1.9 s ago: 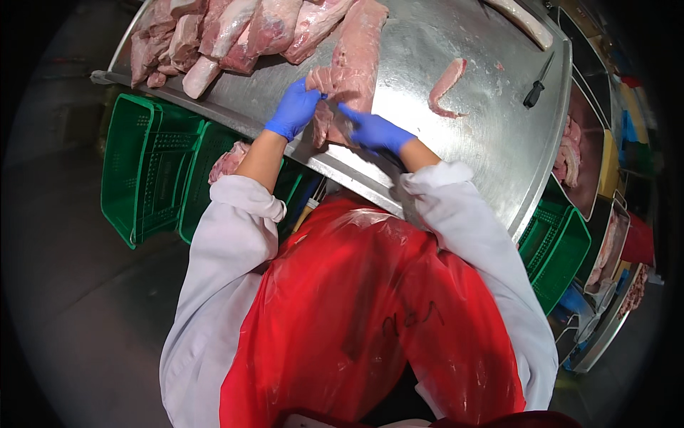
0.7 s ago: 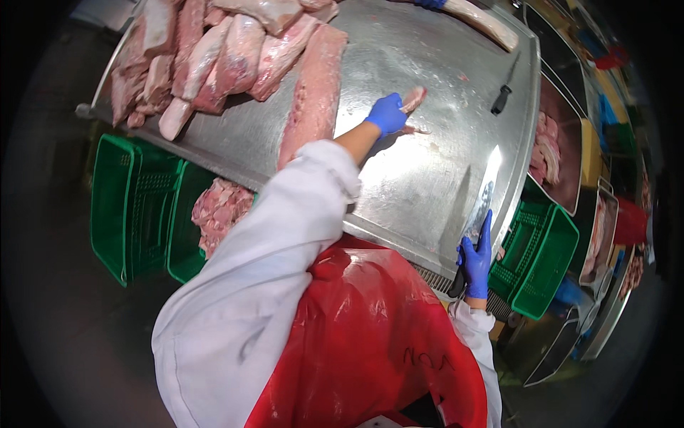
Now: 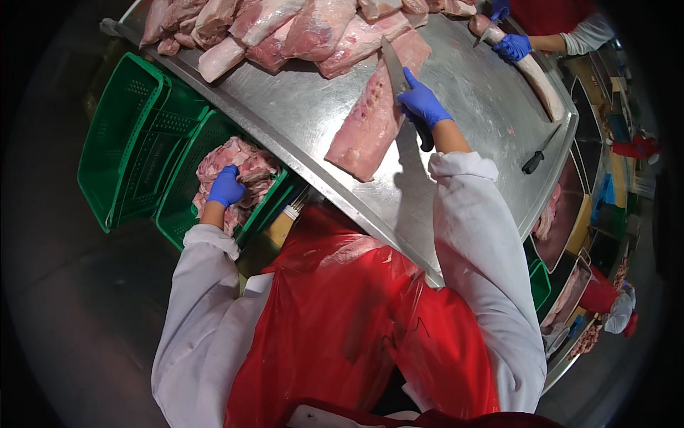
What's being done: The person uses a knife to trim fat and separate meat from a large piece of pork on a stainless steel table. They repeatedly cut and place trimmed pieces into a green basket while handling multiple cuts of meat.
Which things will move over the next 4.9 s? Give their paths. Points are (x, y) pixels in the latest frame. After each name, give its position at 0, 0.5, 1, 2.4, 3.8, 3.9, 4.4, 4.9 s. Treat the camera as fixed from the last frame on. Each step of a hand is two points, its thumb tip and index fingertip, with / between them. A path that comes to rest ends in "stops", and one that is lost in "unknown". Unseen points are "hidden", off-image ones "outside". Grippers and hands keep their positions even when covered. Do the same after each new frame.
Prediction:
large knife with black handle: (404, 90) (406, 110) (393, 110) (396, 166) (458, 254) (464, 243) (469, 135) (458, 149)
long pork loin: (376, 107) (376, 107) (376, 107) (376, 107) (414, 142) (418, 142) (435, 172) (440, 170)
left hand: (238, 182)/(234, 174) (238, 139)/(236, 127) (246, 121)/(244, 109) (354, 120)/(347, 122) (415, 172)/(436, 135) (416, 162)/(428, 119) (397, 212)/(401, 172) (372, 158)/(368, 136)
right hand: (401, 99)/(404, 71) (408, 124)/(405, 94) (399, 129)/(395, 97) (409, 181)/(390, 149) (447, 270)/(466, 248) (449, 263)/(465, 246) (465, 142)/(478, 126) (462, 167)/(467, 136)

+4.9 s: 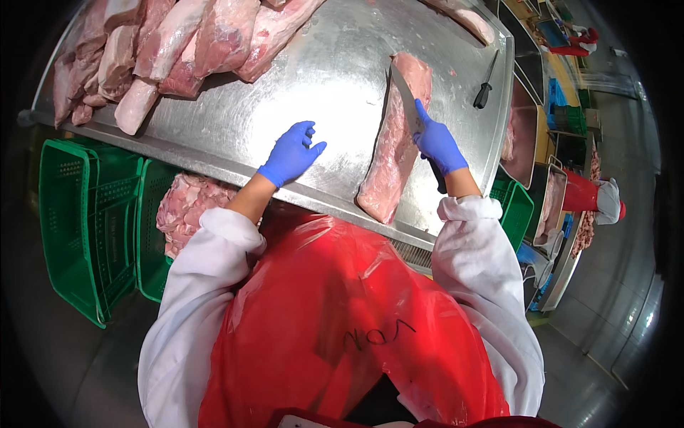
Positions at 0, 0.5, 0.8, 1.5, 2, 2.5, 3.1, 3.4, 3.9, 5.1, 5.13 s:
large knife with black handle: (413, 112) (406, 111) (412, 206) (395, 112) (390, 199) (384, 150) (387, 149) (379, 256) (402, 167) (357, 220) (357, 225)
thin pork trimming: hidden hidden hidden (382, 111) (377, 119) (373, 126) (340, 87) (323, 95) hidden (286, 208) (265, 207)
left hand: (329, 149)/(318, 126) (345, 118)/(331, 97) (376, 102)/(359, 90) (380, 106)/(374, 109) (377, 96)/(376, 96) (371, 92)/(369, 91) (338, 58)/(335, 54) (333, 97)/(327, 94) (363, 169)/(361, 169) (278, 201)/(278, 196) (257, 202)/(258, 196)
right hand: (422, 129)/(419, 97) (411, 128)/(414, 99) (418, 224)/(427, 185) (398, 136)/(408, 110) (394, 226)/(405, 189) (383, 174)/(397, 144) (391, 186)/(399, 150) (388, 279)/(398, 244) (396, 197)/(416, 166) (364, 245)/(371, 209) (363, 247)/(370, 212)

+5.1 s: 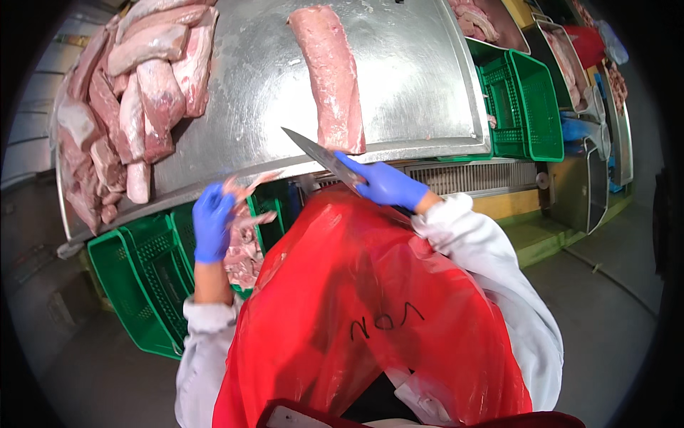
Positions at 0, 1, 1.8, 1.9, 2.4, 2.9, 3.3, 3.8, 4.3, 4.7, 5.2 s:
large knife with black handle: (335, 165) (453, 188) (485, 126) (477, 122) (441, 75) (425, 93) (416, 95) (398, 58) (396, 106) (384, 108) (347, 67)
long pork loin: (332, 79) (329, 52) (344, 88) (339, 84) (325, 87) (316, 90) stops
long strip of pork fat: hidden hidden hidden hidden hidden hidden hidden hidden (344, 53) (337, 46) (366, 47)
left hand: (230, 194)/(232, 190) (310, 47)/(327, 42) (419, 83)/(409, 79) (412, 74)/(402, 70) (391, 60)/(381, 61) (386, 59)/(376, 61) (387, 53)/(374, 58) (391, 48)/(379, 52) (371, 29)/(364, 33) (362, 12)/(356, 16) (412, 13)/(406, 18)
right hand: (355, 182)/(337, 146) (444, 210)/(466, 182) (480, 144)/(492, 120) (472, 137)/(481, 112) (431, 85)/(443, 60) (426, 102)/(425, 70) (415, 99)/(410, 69) (401, 82)/(394, 51) (394, 104)/(390, 70) (384, 113)/(376, 78) (355, 101)/(353, 78)

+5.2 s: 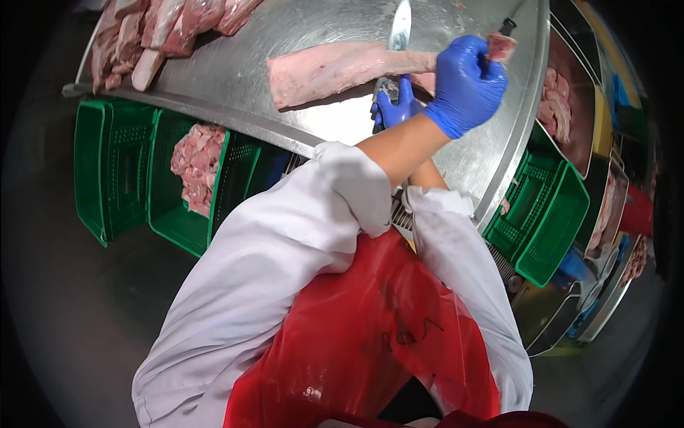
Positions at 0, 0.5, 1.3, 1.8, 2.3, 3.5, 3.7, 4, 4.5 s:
large knife with black handle: (392, 70) (351, 105) (301, 68) (362, 129) (425, 207) (480, 154) (481, 90) (544, 109) (545, 181)
long strip of pork fat: (425, 62) (442, 67) (416, 83) (450, 24) (411, 117) (442, 127) (421, 117) (481, 115) hidden
left hand: (491, 57)/(480, 58) (513, 53)/(500, 48) (544, 82)/(546, 71) unknown
right hand: (376, 107)/(392, 83) (340, 120)/(358, 92) (288, 96)/(300, 94) (251, 103)/(256, 84) (434, 237)/(434, 193) (473, 157)/(495, 139) (473, 87)/(498, 84) (543, 108)/(563, 99) (535, 186)/(559, 180)

